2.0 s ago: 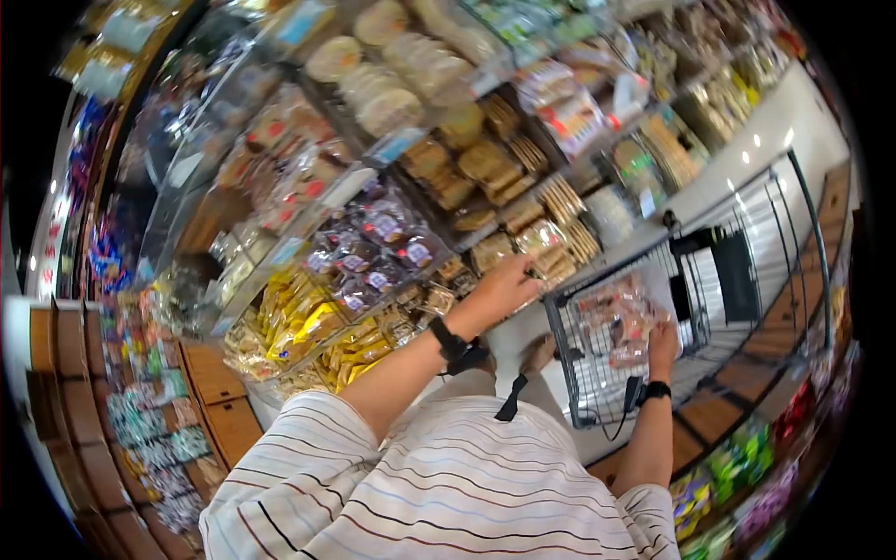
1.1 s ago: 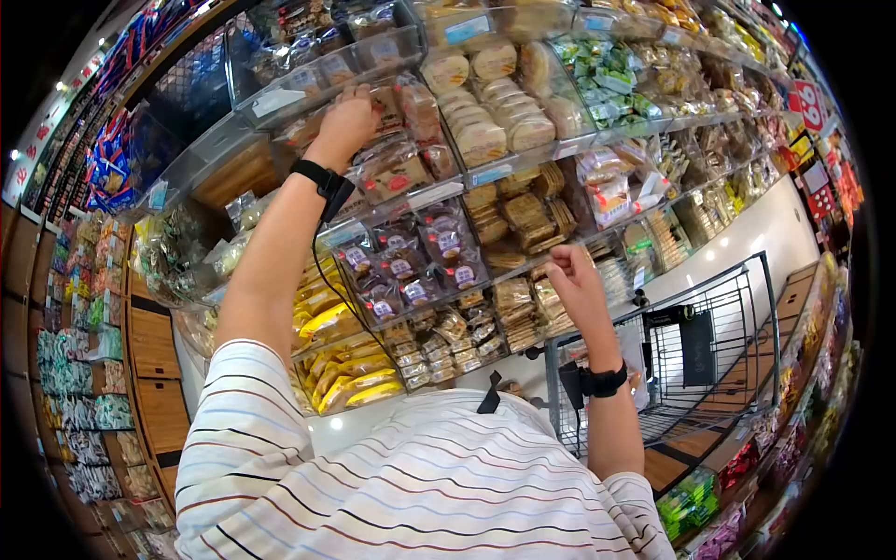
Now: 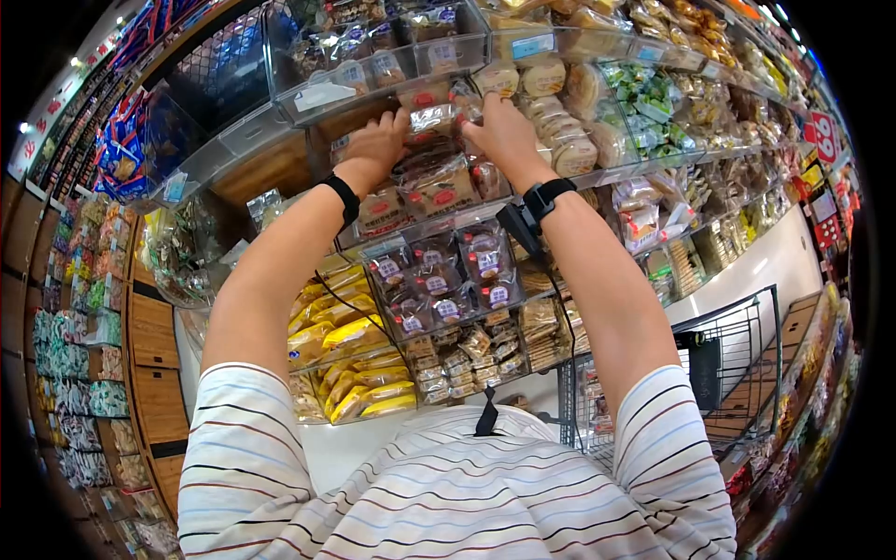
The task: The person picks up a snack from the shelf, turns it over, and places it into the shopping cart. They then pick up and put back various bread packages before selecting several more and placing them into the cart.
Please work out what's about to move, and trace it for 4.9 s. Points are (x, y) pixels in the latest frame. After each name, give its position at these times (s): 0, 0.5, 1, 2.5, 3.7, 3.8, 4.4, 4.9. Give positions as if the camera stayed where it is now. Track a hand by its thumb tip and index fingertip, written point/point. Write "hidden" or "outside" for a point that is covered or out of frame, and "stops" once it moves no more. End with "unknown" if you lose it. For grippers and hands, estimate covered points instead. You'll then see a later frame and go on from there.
clear-wrapped bread packs with red logo: (469, 115) (498, 119) (601, 241) (611, 317) (643, 408) (645, 419) (633, 438) hidden
clear-wrapped bread packs with red logo: (350, 147) (363, 152) (374, 160) (428, 149) (637, 313) (649, 357) (621, 402) (630, 381)
left hand: (401, 147)/(402, 115) (385, 163)/(406, 144) (373, 192)/(371, 161) (430, 134)/(436, 125) (626, 282)/(635, 280) (652, 335)/(659, 336) (623, 385)/(627, 380) (600, 370)/(602, 362)
right hand: (466, 126)/(489, 108) (510, 123)/(532, 110) (630, 259)/(632, 245) (635, 332)/(634, 320) (649, 420)/(652, 417) (651, 433)/(654, 432) (638, 446)/(641, 448) (660, 391)/(671, 388)

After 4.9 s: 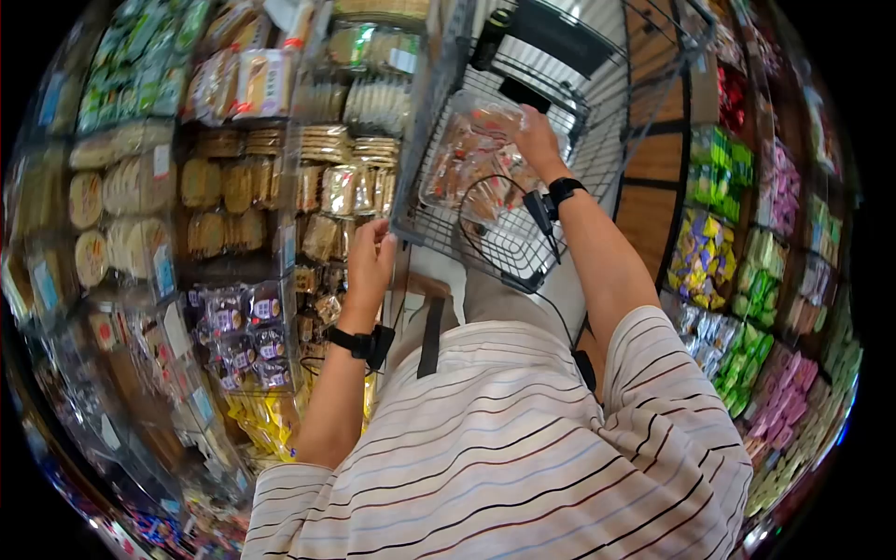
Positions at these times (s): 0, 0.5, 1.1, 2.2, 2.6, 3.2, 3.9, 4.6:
clear-wrapped bread packs with red logo: (105, 330) (105, 330) (105, 330) (114, 318) (133, 402) (350, 235) (505, 155) (525, 191)
left hand: (389, 235)/(386, 222) (132, 362)/(117, 355) (102, 341)/(111, 337) (114, 339)/(117, 334) (139, 426)/(137, 413) (254, 377)/(265, 364) (262, 393)/(272, 381) (278, 361)/(289, 353)
right hand: (512, 124)/(522, 104) (412, 178)/(407, 165) (245, 389)/(241, 368) (271, 375)/(273, 362) (247, 368)/(249, 344) (370, 236)/(360, 223) (523, 183)/(523, 167) (544, 198)/(550, 191)

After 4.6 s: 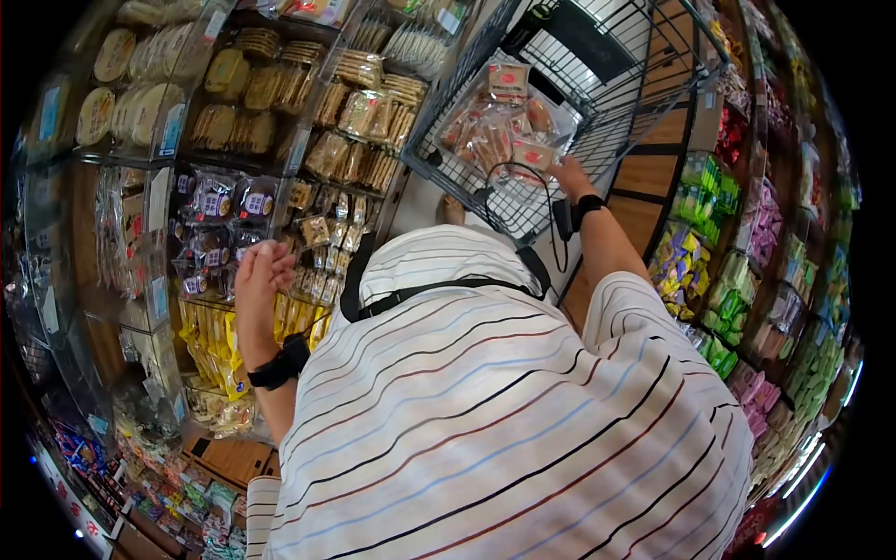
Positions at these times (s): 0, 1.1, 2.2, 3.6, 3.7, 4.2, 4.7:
bunch of clear-wrapped bread packs: (129, 229) (129, 229) (129, 229) (131, 220) (129, 221) (89, 243) (161, 155)
left hand: (264, 246)/(275, 244) (121, 274)/(125, 263) (119, 242)/(121, 238) (121, 231)/(121, 227) (116, 231)/(115, 226) (55, 250)/(54, 251) (85, 134)/(91, 133)
right hand: (547, 168)/(553, 165) (564, 301)/(560, 292) (183, 279)/(188, 270) (114, 244)/(113, 241) (113, 245)/(111, 243) (67, 263)/(59, 262) (125, 146)/(122, 135)

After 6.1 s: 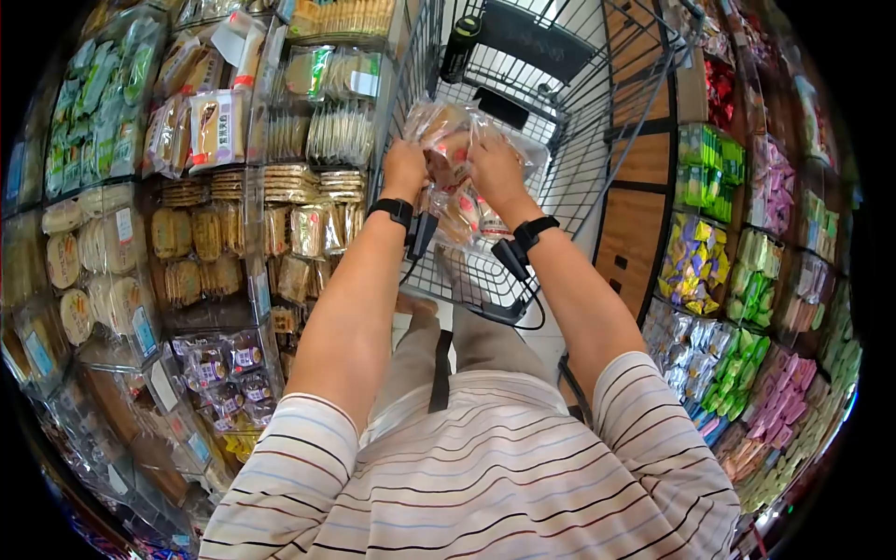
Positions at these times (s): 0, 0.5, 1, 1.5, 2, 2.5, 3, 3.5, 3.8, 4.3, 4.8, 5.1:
bunch of clear-wrapped bread packs: (168, 442) (168, 442) (168, 442) (168, 442) (165, 411) (166, 404) (135, 425) (241, 313) (459, 230) (491, 202) (471, 194) (471, 194)
left hand: (417, 140)/(418, 151) (424, 174)/(412, 173) (233, 343)/(230, 315) (138, 437)/(136, 436) (149, 397)/(141, 403) (146, 400)/(137, 397) (104, 442)/(99, 438) (170, 312)/(164, 301) (420, 191)/(409, 185) (490, 160)/(475, 154) (388, 216)/(373, 200) (165, 387)/(165, 369)
right hand: (475, 161)/(471, 154) (482, 175)/(477, 162) (434, 234)/(429, 223) (296, 360)/(294, 349) (295, 371)/(294, 364) (313, 362)/(309, 355) (313, 359)/(312, 352) (381, 294)/(376, 286) (512, 231)/(485, 238) (509, 217)/(511, 218) (503, 237)/(500, 231) (472, 249)/(474, 248)

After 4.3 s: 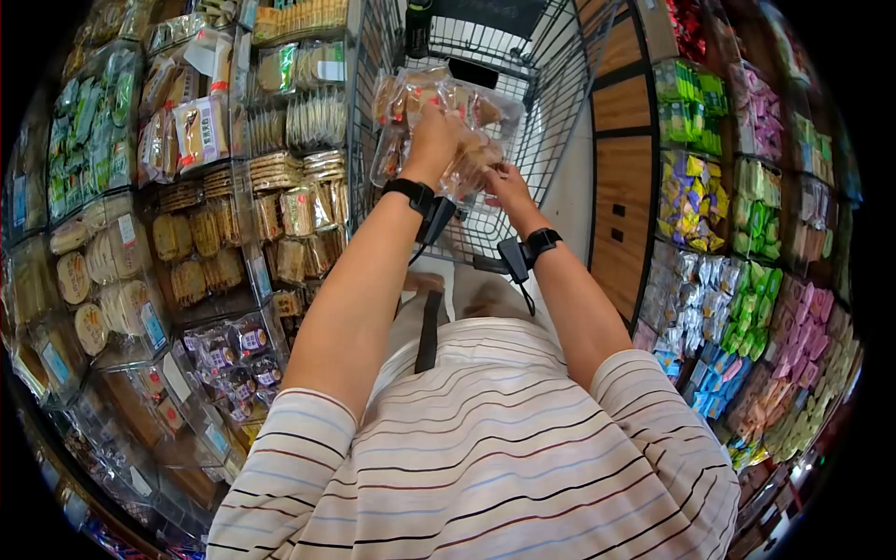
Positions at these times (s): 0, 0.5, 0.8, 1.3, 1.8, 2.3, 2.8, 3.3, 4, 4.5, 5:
bunch of clear-wrapped bread packs: (465, 157) (446, 152) stops
bunch of clear-wrapped sandwich bread packs: (149, 369) (149, 369) (149, 369) (149, 369) (149, 369) (149, 369) (150, 368) (143, 404) (142, 441) (125, 438) (235, 258)
left hand: (453, 114)/(439, 112) (360, 178)/(347, 168) (166, 357)/(168, 345) (153, 414)/(136, 416) (145, 383)/(154, 387) (144, 388)/(148, 386) (145, 390)/(146, 391) (137, 426)/(138, 424) (133, 464)/(133, 461) (114, 467)/(113, 462) (178, 329)/(178, 323)
right hand: (485, 167)/(489, 170) (482, 188)/(481, 185) (453, 202)/(455, 203) (342, 268)/(348, 263) (360, 279)/(365, 275) (363, 280)/(367, 277) (365, 287)/(367, 285) (365, 281)/(370, 279) (336, 294)/(342, 291) (236, 324)/(248, 327) (303, 209)/(281, 220)

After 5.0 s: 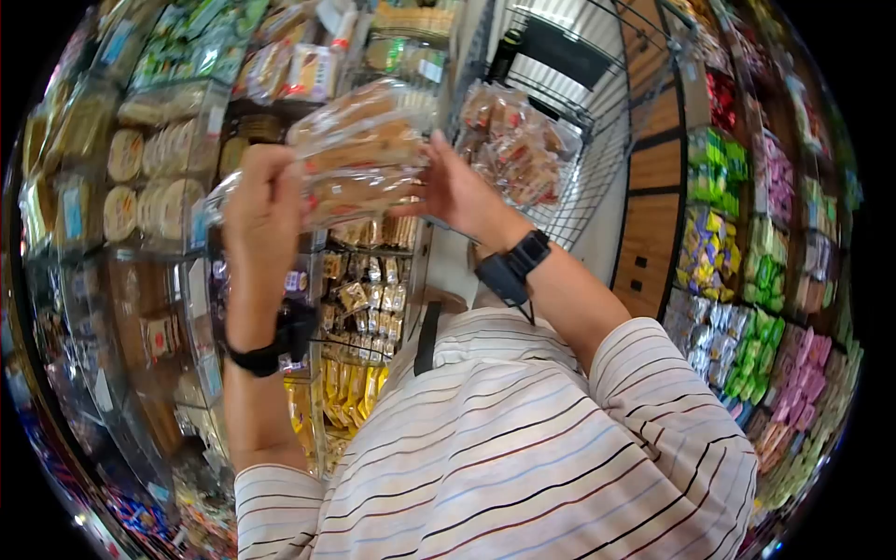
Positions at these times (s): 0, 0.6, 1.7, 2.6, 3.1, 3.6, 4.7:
bunch of clear-wrapped sandwich bread packs: (356, 154) (597, 128) (577, 127) (565, 131) (566, 129) (551, 123) (530, 126)
left hand: (298, 167)/(299, 164) (579, 115)/(578, 114) (568, 124)/(566, 128) (558, 117)/(550, 113) (559, 106)/(549, 106) (530, 107)/(526, 103) (467, 172)/(453, 158)
right hand: (440, 131)/(397, 148) (635, 133)/(606, 129) (587, 126)/(585, 138) (583, 127)/(577, 135) (579, 126)/(580, 132) (572, 130)/(573, 132) (577, 145)/(584, 137)

